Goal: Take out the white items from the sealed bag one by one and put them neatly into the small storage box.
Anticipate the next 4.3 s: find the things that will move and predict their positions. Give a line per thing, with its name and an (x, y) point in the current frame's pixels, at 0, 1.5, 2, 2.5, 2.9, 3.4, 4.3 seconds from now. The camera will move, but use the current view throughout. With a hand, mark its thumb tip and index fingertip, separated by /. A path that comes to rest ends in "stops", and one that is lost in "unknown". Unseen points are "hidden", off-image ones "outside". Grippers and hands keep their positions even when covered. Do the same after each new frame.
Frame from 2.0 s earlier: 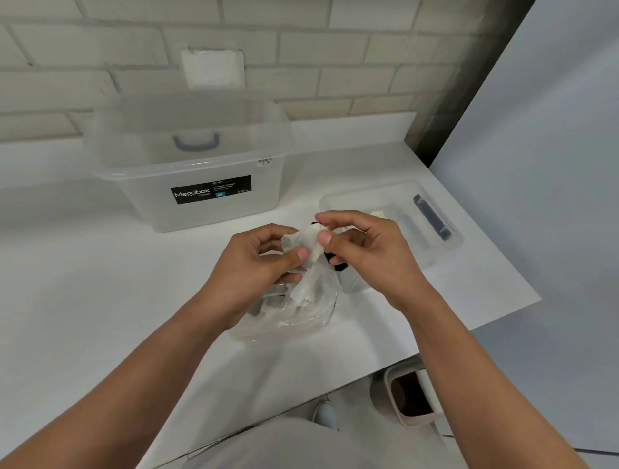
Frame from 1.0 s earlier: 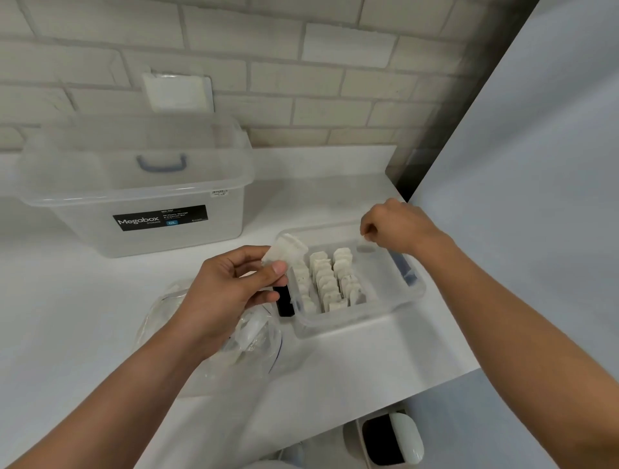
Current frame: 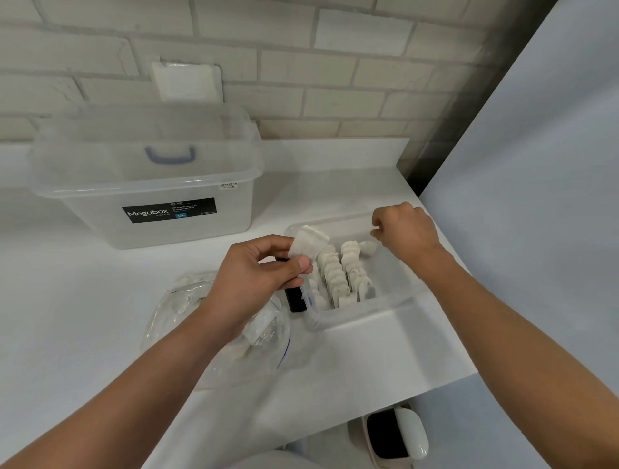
clear zip bag: (230, 338) (230, 338) (230, 338) (203, 328) (207, 328) (201, 330) (179, 345)
white tea bag: (308, 244) (368, 260) hidden hidden hidden hidden hidden
left hand: (306, 261)/(306, 251) (331, 308)/(345, 295) (224, 303)/(225, 290) (148, 337)/(185, 292) (152, 339)/(190, 294) (157, 320)/(180, 282) (155, 318)/(180, 283)
right hand: (377, 227)/(381, 225) (394, 247)/(379, 244) (343, 246)/(344, 241) (240, 324)/(237, 326) (185, 338)/(194, 342) (194, 334)/(184, 339) (201, 312)/(202, 310)

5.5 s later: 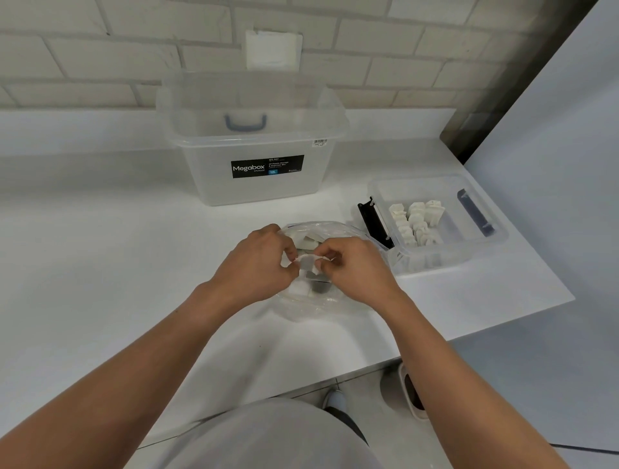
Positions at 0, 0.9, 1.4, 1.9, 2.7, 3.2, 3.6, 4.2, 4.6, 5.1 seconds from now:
clear zip bag: (319, 274) (321, 268) (319, 272) (332, 281) stops
white tea bag: hidden hidden (323, 258) (356, 241) (394, 174) (394, 178) (422, 185) (465, 196) (447, 208) (456, 214)
white tea bag: hidden hidden (307, 258) (326, 240) (363, 173) (370, 178) (397, 188) (409, 194) (404, 189) (418, 196)
left hand: (300, 260)/(296, 259) (292, 265)/(286, 266) (305, 257)/(303, 258) (312, 234)/(313, 235) (355, 170)/(352, 172) (391, 185)/(378, 175) (417, 195)/(406, 181) (408, 193)/(412, 188) (410, 202)/(412, 191) (422, 208)/(417, 191)
right hand: (319, 262)/(311, 257) (315, 300)/(321, 293) (326, 268)/(317, 252) (358, 250)/(358, 237) (381, 200)/(400, 170) (382, 206)/(399, 166) (428, 178)/(428, 176) (468, 181)/(461, 185) (467, 201)/(459, 207) (452, 187)/(451, 190)

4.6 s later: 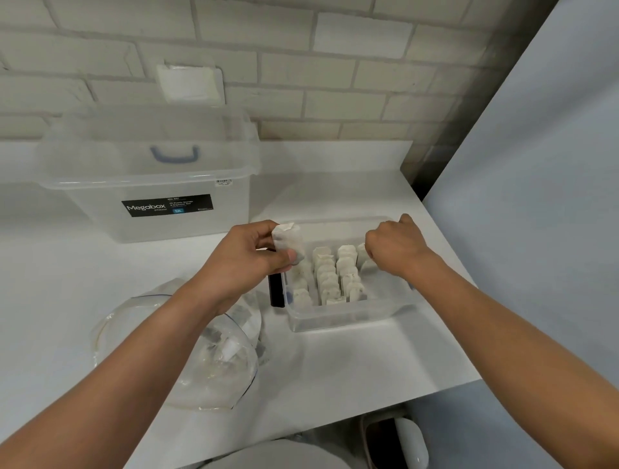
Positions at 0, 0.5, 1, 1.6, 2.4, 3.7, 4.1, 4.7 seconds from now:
clear zip bag: (201, 353) (201, 353) (201, 353) (201, 353) (201, 353) (203, 317) stops
white tea bag: (288, 242) (304, 249) (351, 254) (368, 267) hidden hidden hidden hidden
left hand: (295, 257)/(298, 244) (308, 264)/(303, 244) (326, 275)/(322, 254) (315, 307)/(315, 302) (232, 291)/(236, 279) (147, 311)/(192, 272) (153, 311)/(196, 272) (158, 312)/(199, 274)
right hand: (392, 248)/(383, 254) (372, 233)/(372, 236) (356, 241)/(351, 240) (396, 256)/(386, 263) (347, 255)/(349, 248) (227, 321)/(239, 309) (239, 312)/(245, 305) (230, 314)/(228, 292)

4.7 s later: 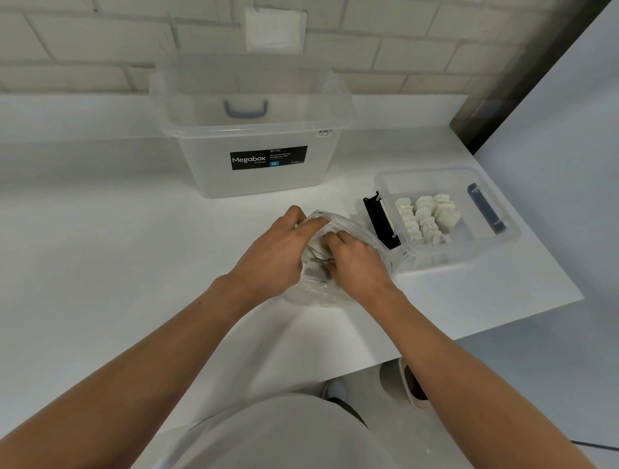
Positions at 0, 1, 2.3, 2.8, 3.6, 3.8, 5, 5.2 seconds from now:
clear zip bag: (324, 259) (348, 257) stops
white tea bag: hidden hidden (471, 154) (473, 174) (472, 216) (465, 224) hidden hidden
white tea bag: hidden hidden hidden hidden hidden hidden (465, 203) (481, 190)
white tea bag: hidden (342, 229) (444, 183) (445, 198) (426, 186) (425, 185) (421, 195) (421, 195)
left hand: (290, 254)/(324, 219) (354, 250)/(357, 197) (461, 188)/(467, 174) (462, 200)/(468, 188) (444, 192)/(440, 181) (445, 193)/(444, 178) (449, 200)/(442, 197) (435, 200)/(437, 197)
right hand: (335, 259)/(330, 239) (367, 241)/(355, 233) (499, 132)/(485, 128) (484, 162)/(477, 160) (483, 197)/(471, 206) (482, 202)/(468, 211) (464, 191)/(465, 189) (490, 175)/(489, 174)

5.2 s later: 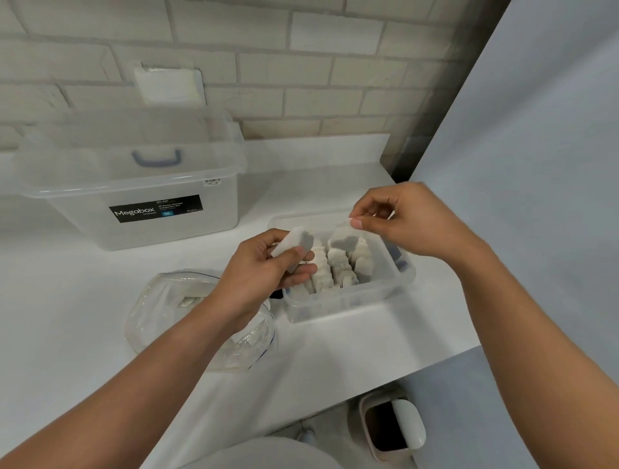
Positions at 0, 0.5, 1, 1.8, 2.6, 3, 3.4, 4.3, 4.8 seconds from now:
white tea bag: (343, 237) (367, 267) (369, 274) (369, 274) hidden hidden hidden hidden hidden
white tea bag: (293, 243) (296, 244) (299, 244) (359, 236) (370, 273) (367, 273) (367, 273) hidden hidden
left hand: (302, 248)/(305, 244) (300, 255)/(301, 247) (302, 255)/(301, 247) (346, 286)/(338, 264) (332, 290)/(340, 282) (328, 292)/(333, 280) (191, 301)/(191, 291) (149, 318)/(173, 266) (150, 313)/(167, 259)
right hand: (353, 220)/(353, 219) (382, 246)/(378, 256) (381, 252)/(379, 251) (373, 217)/(370, 222) (391, 254)/(392, 263) (373, 254)/(373, 255) (247, 315)/(240, 310) (218, 306)/(205, 286) (209, 291)/(209, 288)

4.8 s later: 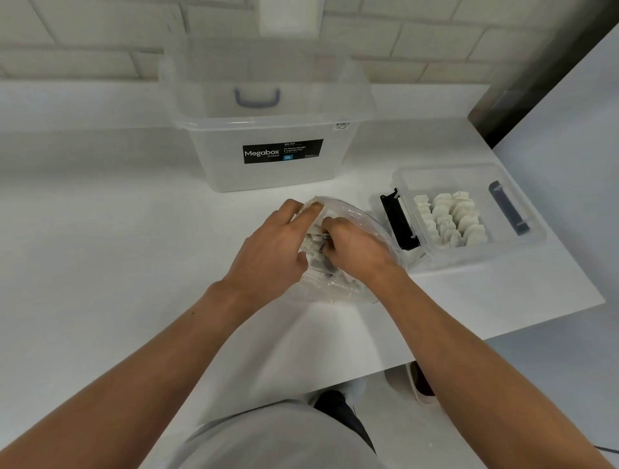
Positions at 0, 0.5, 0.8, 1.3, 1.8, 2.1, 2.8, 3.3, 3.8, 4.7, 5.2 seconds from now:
clear zip bag: (334, 253) (337, 249) (355, 268) stops
white tea bag: hidden hidden hidden hidden (397, 208) (425, 195) (469, 171) (408, 210) hidden hidden hidden
white tea bag: hidden hidden hidden hidden hidden hidden (402, 171) (409, 188) (444, 202) (416, 219) hidden
bunch of white tea bags: hidden (359, 257) (363, 230) (360, 205) (386, 204) (403, 198) (405, 173) (407, 190) (425, 198) (418, 193) (446, 202)
left hand: (298, 254)/(317, 203) (319, 251)/(329, 209) (333, 251)/(334, 193) (361, 216)/(367, 207) (407, 219)/(399, 201) (421, 208)/(421, 190) (416, 182)/(411, 173) (415, 199)/(418, 186) (446, 209)/(437, 194) (433, 199)/(425, 190) (461, 213)/(452, 201)
right hand: (332, 238)/(329, 236) (353, 259)/(350, 247) (373, 252)/(382, 237) (371, 229)/(375, 213) (412, 214)/(411, 196) (441, 201)/(446, 183) (481, 164)/(485, 157) (411, 197)/(410, 194) (476, 184)/(470, 173) (410, 209)/(418, 205) (482, 181)/(470, 161)

